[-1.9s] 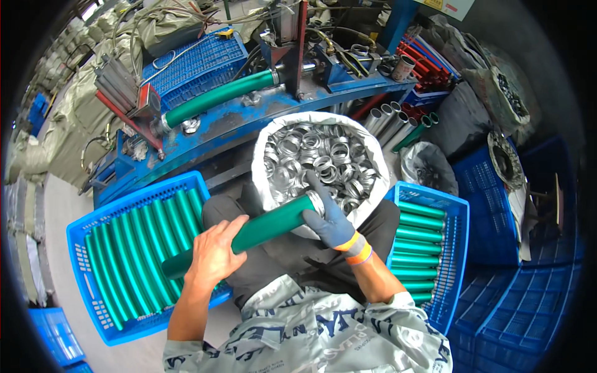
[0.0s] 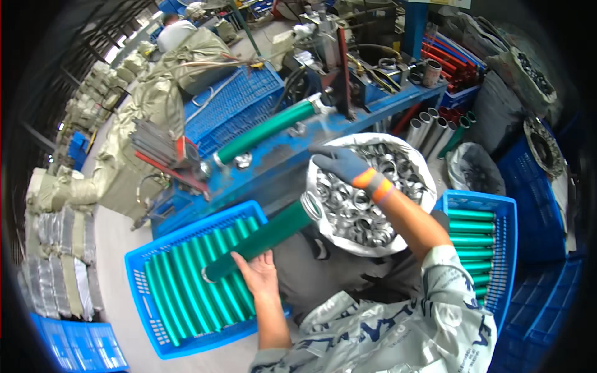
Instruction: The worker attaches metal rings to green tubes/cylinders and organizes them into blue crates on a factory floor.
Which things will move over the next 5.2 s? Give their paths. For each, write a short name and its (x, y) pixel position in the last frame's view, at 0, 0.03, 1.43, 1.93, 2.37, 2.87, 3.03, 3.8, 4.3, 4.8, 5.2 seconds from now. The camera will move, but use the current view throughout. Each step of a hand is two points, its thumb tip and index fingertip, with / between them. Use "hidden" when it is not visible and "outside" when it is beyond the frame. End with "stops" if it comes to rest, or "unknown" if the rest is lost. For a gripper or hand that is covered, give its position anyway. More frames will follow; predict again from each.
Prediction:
green tube: (265, 130) (265, 130) (508, 180) (502, 312) (447, 324) (451, 323) (456, 323) hidden hidden hidden hidden
green tube: (264, 239) (264, 237) (263, 128) stops
green tube: (160, 304) (160, 304) (160, 304) hidden hidden hidden hidden (156, 309) (148, 306) (261, 248) (314, 263)
metal ring: (207, 275) (207, 273) (209, 160) hidden hidden hidden hidden (212, 161) stops
metal ring: (312, 206) (311, 204) (311, 100) hidden hidden hidden hidden hidden hidden (315, 106) (315, 106)
metal ring: hidden hidden hidden hidden hidden hidden hidden hidden hidden (352, 216) (374, 227)
left hand: (230, 254)/(247, 238) (229, 255)/(246, 240) (256, 126)/(262, 132) (250, 130)/(262, 135) (261, 146)/(264, 148) (261, 171)/(262, 170) (260, 182)/(260, 179) (172, 309)/(157, 318) (166, 310)/(154, 316) (258, 269)/(246, 248) (299, 279)/(299, 252)
right hand: (315, 160)/(312, 151) (307, 153)/(305, 141) (489, 224)/(490, 210) (483, 311)/(486, 311) (435, 328)/(442, 336) (424, 321)/(421, 326) (430, 322)/(423, 328) (387, 205)/(390, 180) (401, 202)/(401, 190) (371, 210)/(347, 191) (371, 238)/(364, 203)

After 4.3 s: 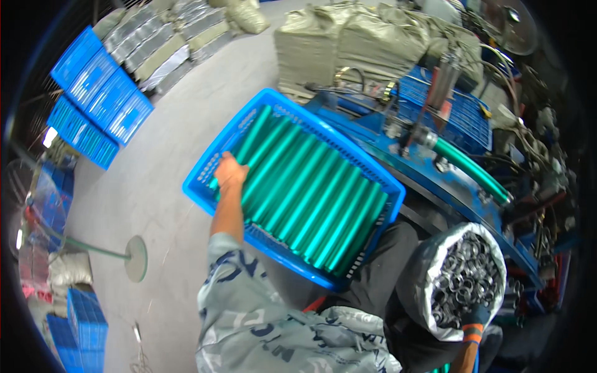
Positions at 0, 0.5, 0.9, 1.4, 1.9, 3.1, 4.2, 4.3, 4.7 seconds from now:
green tube: (471, 168) (471, 168) (471, 168) (471, 168) (471, 168) (471, 168) (542, 254) (539, 305) (503, 358)
green tube: (243, 149) (440, 253) (448, 300) (445, 295) (440, 258) (436, 263) (447, 223) (475, 205) (474, 170)
metal ring: (430, 140) (430, 140) (430, 140) (430, 140) (430, 140) (430, 140) (581, 210) hidden hidden
metal ring: hidden (517, 209) (517, 209) (517, 209) (517, 209) (517, 209) hidden hidden (447, 363)
metal ring: hidden (478, 297) (485, 319) (481, 313) (390, 163) (375, 216) (401, 178) (437, 161) (436, 140)
metal ring: hidden hidden hidden hidden (484, 286) (463, 287) (482, 261) (506, 243) (505, 198)
left hand: (246, 168)/(228, 158) (398, 253)/(413, 232) (410, 292)/(435, 277) (410, 290)/(433, 275) (425, 256)/(426, 240) (417, 244)/(424, 244) (440, 222)/(437, 214) (470, 203)/(465, 195) (475, 165)/(467, 169)
right hand: (465, 312)/(473, 306) (481, 303)/(476, 274) (470, 319)/(483, 295) (465, 308)/(483, 290) (476, 294)/(481, 293) (471, 296)/(491, 276) (517, 275)/(532, 269) (510, 311)/(521, 306) (481, 363)/(484, 357)

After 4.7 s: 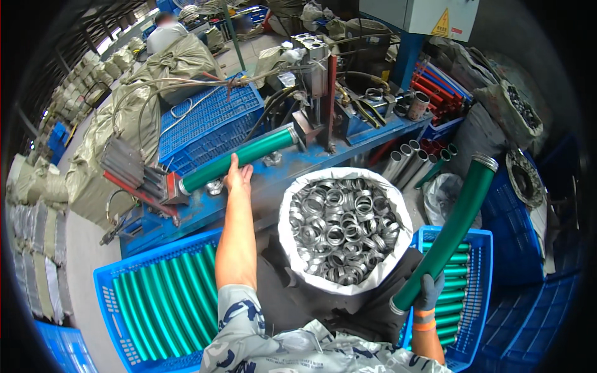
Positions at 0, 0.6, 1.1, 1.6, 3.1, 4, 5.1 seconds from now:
green tube: (454, 235) (428, 230) (509, 316) (422, 368) hidden hidden hidden
green tube: hidden hidden hidden hidden (143, 322) (216, 262) (279, 301)
metal ring: (485, 161) (452, 153) (556, 277) (454, 363) hidden hidden hidden
metal ring: (396, 307) (385, 305) (459, 347) (392, 370) hidden hidden hidden
metal ring: hidden hidden hidden hidden hidden (342, 257) (344, 271)
left hand: (236, 154)/(239, 160) (237, 188)/(237, 188) (235, 219)/(235, 213) (259, 219)/(256, 214) (167, 324)/(147, 327) (212, 298)/(195, 278) (265, 317)/(263, 294)
right hand: (428, 277)/(429, 262) (417, 261)/(411, 252) (494, 321)/(512, 316) (414, 368)/outside (336, 243)/(338, 230) (349, 252)/(339, 242) (334, 284)/(341, 243)

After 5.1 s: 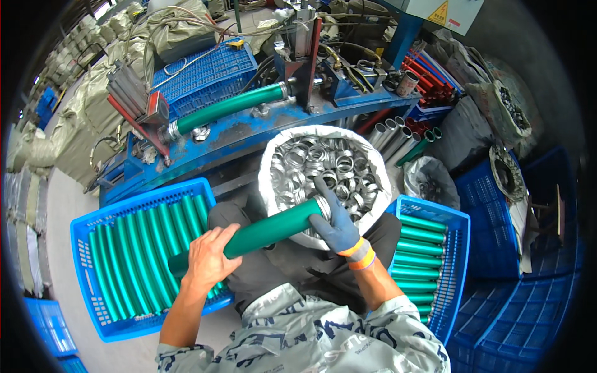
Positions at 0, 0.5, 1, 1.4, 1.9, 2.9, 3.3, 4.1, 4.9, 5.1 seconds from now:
green tube: (229, 106) (229, 106) (229, 106) (229, 106) (229, 106) (204, 74) (416, 136) (394, 182) (427, 347) (399, 342)
green tube: (254, 237) (181, 215) (234, 227) (232, 227) (229, 225) (188, 219) (227, 104) stops
metal ring: (174, 130) (174, 130) (174, 130) (174, 130) (174, 130) (155, 53) (444, 54) (420, 110) (465, 330) (430, 337)
metal ring: (284, 90) (284, 90) (284, 90) (284, 90) (284, 90) (334, 169) (362, 217) (359, 257) (386, 361) hidden
metal ring: (322, 208) (108, 159) (152, 240) (146, 242) (146, 247) (129, 251) (162, 126) (173, 130) stops
metal ring: hidden hidden (317, 214) (313, 211) (307, 198) (246, 184) (290, 88) (279, 90) stops
left hand: (238, 255)/(238, 228) (217, 241)/(205, 215) (212, 229)/(222, 217) (218, 229)/(221, 217) (216, 228)/(220, 214) (174, 227)/(184, 218) (224, 100)/(223, 104) (232, 146)/(229, 145) (240, 164)/(238, 160) (230, 168)/(228, 163)
right hand: (312, 221)/(321, 179) (318, 215)/(312, 209) (322, 218)/(321, 184) (304, 219)/(315, 181) (296, 205)/(302, 170) (240, 98)/(244, 73) (402, 169)/(385, 149) (385, 218)/(378, 197) (425, 342)/(439, 351) (385, 341)/(391, 347)

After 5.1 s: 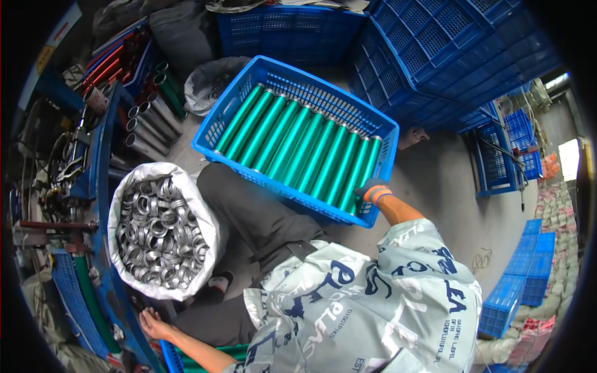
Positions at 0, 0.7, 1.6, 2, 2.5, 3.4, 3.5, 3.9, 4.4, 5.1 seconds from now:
green tube: hidden hidden outside (175, 358) (185, 339) (157, 357) outside (176, 347) (181, 343) (173, 368)
metal ring: hidden hidden hidden (166, 273) (158, 261) (121, 321) outside outside outside outside
metal ring: hidden hidden hidden hidden hidden hidden hidden (183, 250) (172, 268) (135, 326)
left hand: (143, 311)/(141, 310) (158, 320)/(155, 324) outside (209, 365)/(190, 369) (213, 351)/(188, 346) (204, 358)/(186, 358) (194, 370)/(177, 364) (188, 360)/(180, 349) (192, 358)/(184, 346) outside/(188, 370)
right hand: (357, 193)/(369, 185) (203, 180)/(188, 165) (180, 221)/(177, 214) (161, 247)/(156, 250) (160, 237)/(155, 241) (173, 228)/(164, 224) (186, 212)/(181, 208) (185, 261)/(157, 246) (178, 286)/(150, 259) (85, 295)/(75, 277)

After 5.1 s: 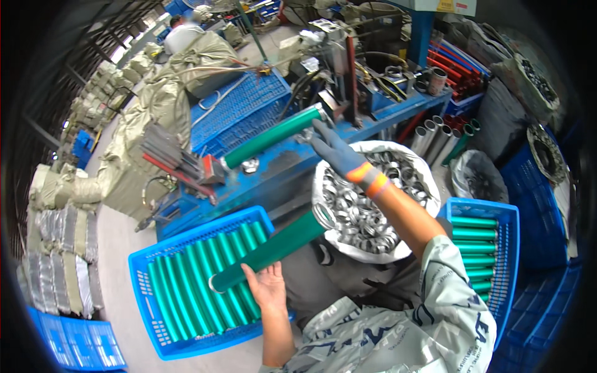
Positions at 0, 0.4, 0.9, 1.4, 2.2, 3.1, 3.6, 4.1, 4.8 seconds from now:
green tube: (272, 136) (290, 134) (474, 121) (484, 191) (524, 291) hidden hidden hidden hidden
green tube: (271, 250) (262, 262) (287, 145) (274, 135) stops
green tube: hidden hidden hidden hidden hidden hidden (215, 286) (207, 283) (326, 258)
metal ring: (224, 163) (243, 156) (495, 33) (512, 113) (563, 258) hidden hidden hidden hidden
metal ring: (320, 112) (343, 111) (420, 206) (433, 263) (480, 316) hidden hidden hidden hidden
metal ring: (215, 283) (205, 294) (221, 170) (221, 165) hidden hidden (229, 165) stops
metal ring: (324, 217) (323, 227) (352, 122) (324, 112) hidden hidden (326, 113) stops
left hand: (242, 268)/(257, 255) (247, 275)/(255, 264) (278, 150)/(278, 149) (263, 138)/(269, 144) (271, 192)/(274, 188) (289, 206)/(287, 202) (218, 291)/(205, 292) (225, 287)/(205, 292) (303, 278)/(303, 256)
right hand: (314, 144)/(317, 125) (305, 128)/(300, 110) (440, 174)/(446, 154) (470, 229)/(462, 219) (514, 292)/(511, 296) (477, 264)/(481, 258) (370, 235)/(371, 224) (384, 230)/(387, 223) (403, 210)/(386, 203)

